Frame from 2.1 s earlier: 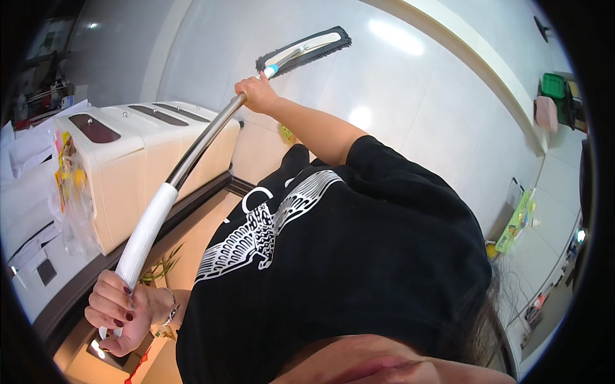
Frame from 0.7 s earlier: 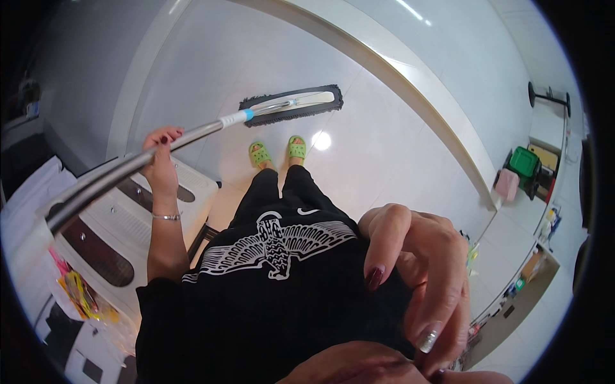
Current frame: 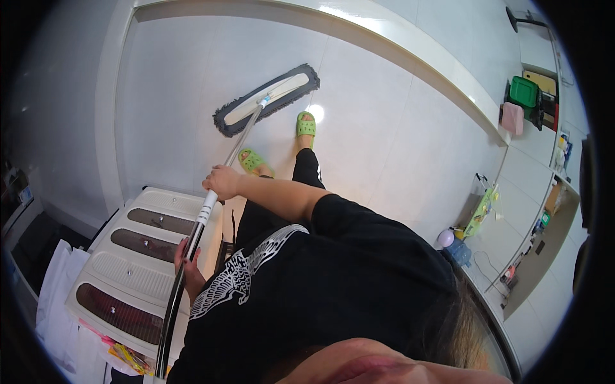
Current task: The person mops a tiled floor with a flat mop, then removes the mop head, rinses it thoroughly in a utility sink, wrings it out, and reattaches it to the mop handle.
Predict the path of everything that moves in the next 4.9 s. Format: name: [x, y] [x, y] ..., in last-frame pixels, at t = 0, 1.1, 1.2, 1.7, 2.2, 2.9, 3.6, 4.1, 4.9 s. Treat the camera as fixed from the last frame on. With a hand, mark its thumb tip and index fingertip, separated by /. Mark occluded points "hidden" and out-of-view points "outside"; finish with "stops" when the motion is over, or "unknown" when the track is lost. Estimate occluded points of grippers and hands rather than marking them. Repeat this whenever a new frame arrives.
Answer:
flat mop with metal pole and cream plate: [204, 213] [247, 100] [220, 113] [178, 241] [190, 211] [187, 229] [162, 255] [113, 305] [134, 285]
dark gray shaggy mop pad: [267, 100] [339, 45] [318, 41] [247, 90] [251, 99] [205, 97] [187, 121] [115, 208] [126, 187]
left hand: [192, 248]/[179, 238] outside outside unknown
right hand: [216, 201]/[210, 190] [285, 77]/[278, 68] [263, 83]/[250, 77] [208, 181]/[200, 180] [224, 147]/[222, 145] [202, 173]/[195, 178] [188, 177]/[183, 175] unknown

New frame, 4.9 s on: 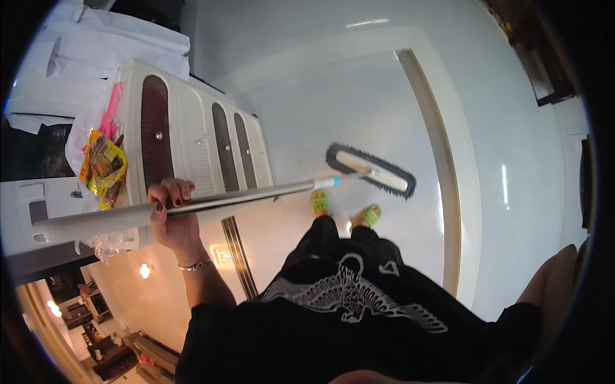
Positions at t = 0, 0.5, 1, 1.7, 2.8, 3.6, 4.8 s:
flat mop with metal pole and cream plate: [274, 191] [265, 193] [296, 188] [365, 174] [364, 166] [360, 165] [366, 168]
dark gray shaggy mop pad: [371, 171] [370, 165] [374, 166] [375, 168] [379, 155] [385, 158] [386, 157]
left hand: [162, 205]/[168, 201] [181, 203]/[182, 199] [345, 196]/[337, 194] [362, 183]/[358, 180] [363, 172]/[356, 169] [359, 171]/[352, 168] [365, 174]/[358, 171]
right hand: [489, 276]/[506, 262] [554, 199]/[566, 167] [380, 203]/[383, 202] [401, 194]/[408, 200] [408, 185]/[409, 186] [413, 184]/[419, 173] [399, 177]/[397, 173]

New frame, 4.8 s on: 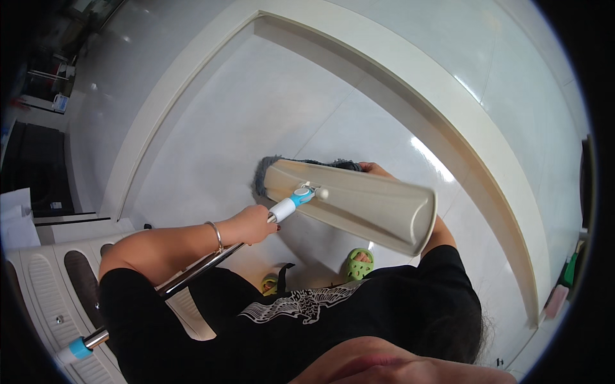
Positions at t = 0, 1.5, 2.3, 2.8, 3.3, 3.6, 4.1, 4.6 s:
flat mop with metal pole and cream plate: [279, 212] hidden [71, 27] [79, 28] [52, 40] hidden hidden hidden
dark gray shaggy mop pad: [312, 163] [514, 217] outside outside outside outside outside outside
right hand: [357, 177]/[350, 174] [527, 191]/[523, 174] outside outside outside outside outside outside

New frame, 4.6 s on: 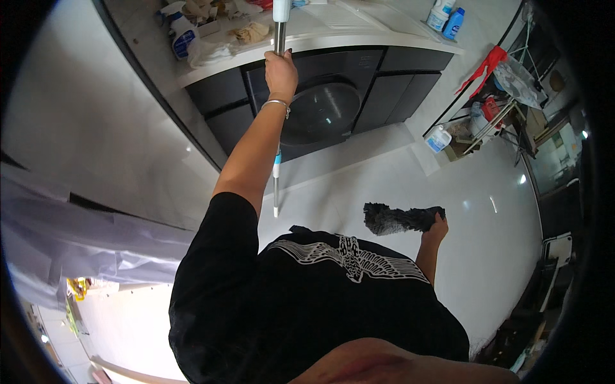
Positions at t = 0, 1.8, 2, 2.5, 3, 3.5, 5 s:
flat mop with metal pole and cream plate: [280, 48] [254, 50] [282, 28] outside [314, 2] [317, 6] [398, 159]
dark gray shaggy mop pad: [402, 219] [395, 156] [391, 153] [400, 161] [413, 170] [411, 171] [429, 224]
left hand: [287, 52]/[274, 58] [264, 57]/[255, 59] [291, 35]/[280, 37] outside [319, 10]/[309, 20] [316, 13]/[309, 22] [411, 162]/[400, 164]
right hand: [437, 213]/[437, 209] [410, 139]/[408, 140] [413, 140]/[411, 140] [421, 154]/[420, 153] [429, 160]/[429, 158] [431, 172]/[431, 171] [455, 217]/[452, 216]

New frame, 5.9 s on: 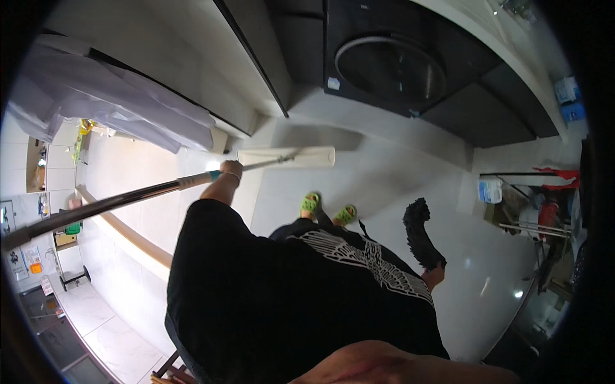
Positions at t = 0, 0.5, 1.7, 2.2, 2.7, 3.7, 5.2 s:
flat mop with metal pole and cream plate: [197, 180] [210, 124] [205, 55] stops
dark gray shaggy mop pad: [421, 238] [415, 227] [436, 166] [439, 169] [444, 178] [439, 186] [432, 221]
left hand: [236, 172]/[234, 172] [244, 152]/[242, 148] outside outside outside outside outside
right hand: [429, 266]/[436, 262] [448, 240]/[448, 236] [463, 172]/[462, 168] [461, 176]/[463, 175] [460, 180]/[460, 179] [455, 192]/[454, 191] [456, 237]/[453, 234]

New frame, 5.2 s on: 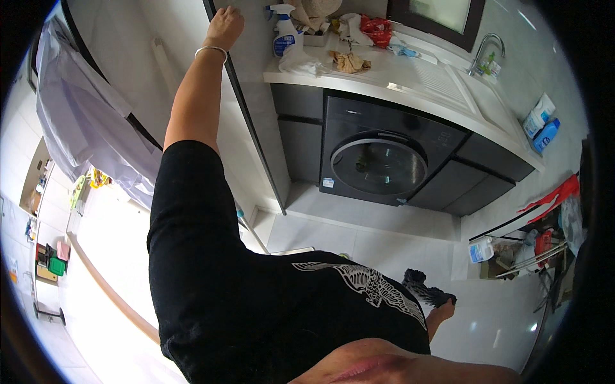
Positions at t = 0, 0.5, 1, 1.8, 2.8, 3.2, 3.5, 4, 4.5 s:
dark gray shaggy mop pad: [426, 291] [434, 308] [437, 313] [469, 291] [510, 244] [511, 223] [518, 205] [523, 197] [529, 187]
chrome faucet with lever: [482, 55] [482, 55] [482, 55] [489, 80] [479, 74] [475, 72] [470, 70] [466, 75] [466, 75]
left hand: [233, 22]/[236, 20] [242, 22]/[244, 19] [338, 60]/[339, 55] [471, 84]/[473, 82] [468, 96]/[465, 101] [467, 82]/[466, 77] [467, 84]/[467, 77] [459, 129]/[459, 128] [464, 116]/[466, 117]
right hand: [450, 298]/[448, 296] [450, 307]/[447, 307] [464, 323]/[464, 322] [484, 306]/[484, 306] [533, 250]/[533, 249] [532, 227]/[532, 227] [537, 209]/[537, 209] [541, 197]/[541, 198] [553, 183]/[553, 182]

